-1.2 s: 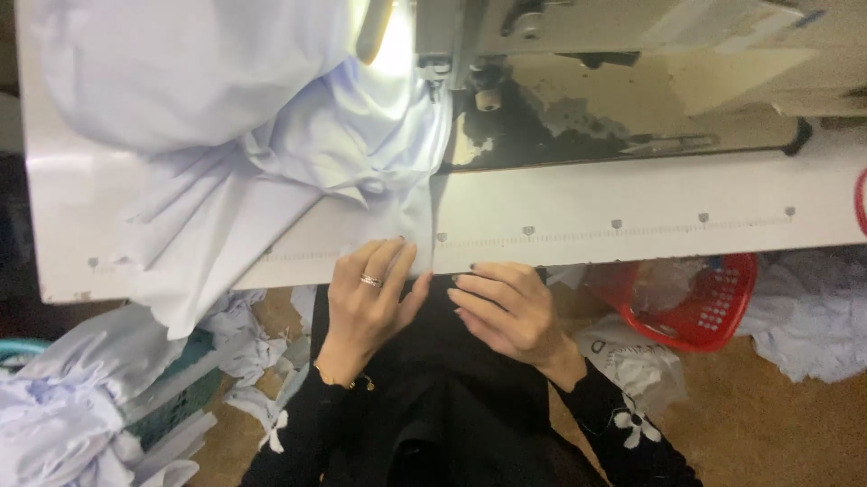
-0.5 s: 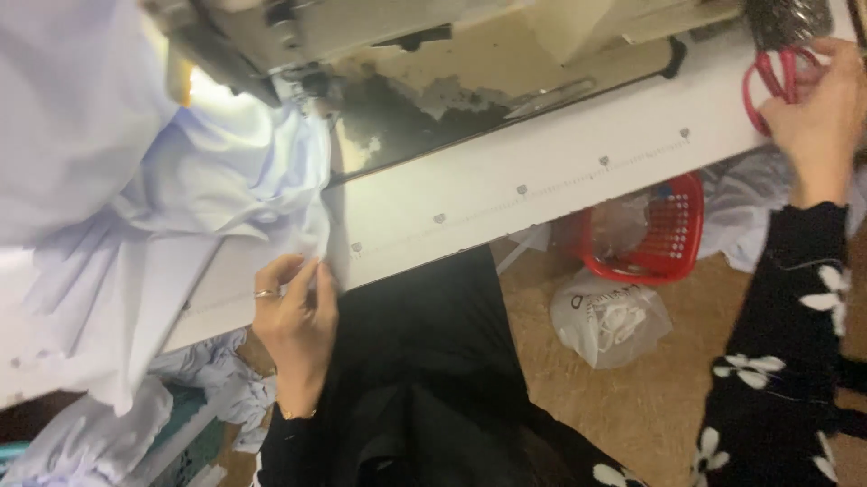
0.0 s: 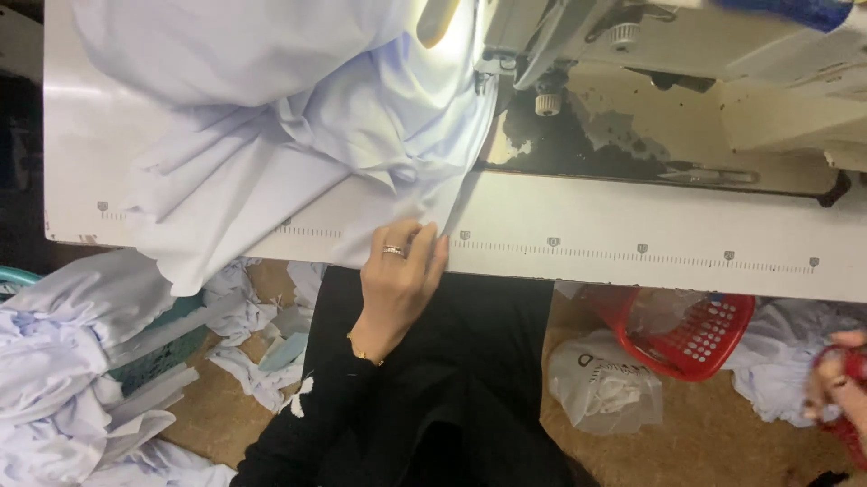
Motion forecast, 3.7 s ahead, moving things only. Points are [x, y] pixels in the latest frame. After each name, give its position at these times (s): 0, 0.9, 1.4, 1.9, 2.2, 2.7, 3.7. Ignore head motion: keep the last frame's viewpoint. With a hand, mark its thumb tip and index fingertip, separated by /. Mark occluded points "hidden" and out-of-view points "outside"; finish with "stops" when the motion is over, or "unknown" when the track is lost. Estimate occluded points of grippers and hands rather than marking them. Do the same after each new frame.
red-handled scissors: [801, 255] [489, 250] [472, 248] [487, 283] [857, 383] [862, 272] [862, 272]
large white fabric garment: [305, 115] [271, 107] [265, 104] [276, 103] [329, 83] [329, 83] [264, 95]
small white fabric scrap: hidden hidden [354, 224] [358, 227] [453, 263] [556, 330] hidden
left hand: [441, 235]/[432, 228] [420, 234]/[415, 233] [418, 237]/[416, 237] [428, 249]/[424, 245] [476, 293]/[469, 287] [551, 338]/[556, 336] [310, 83]/[297, 29]

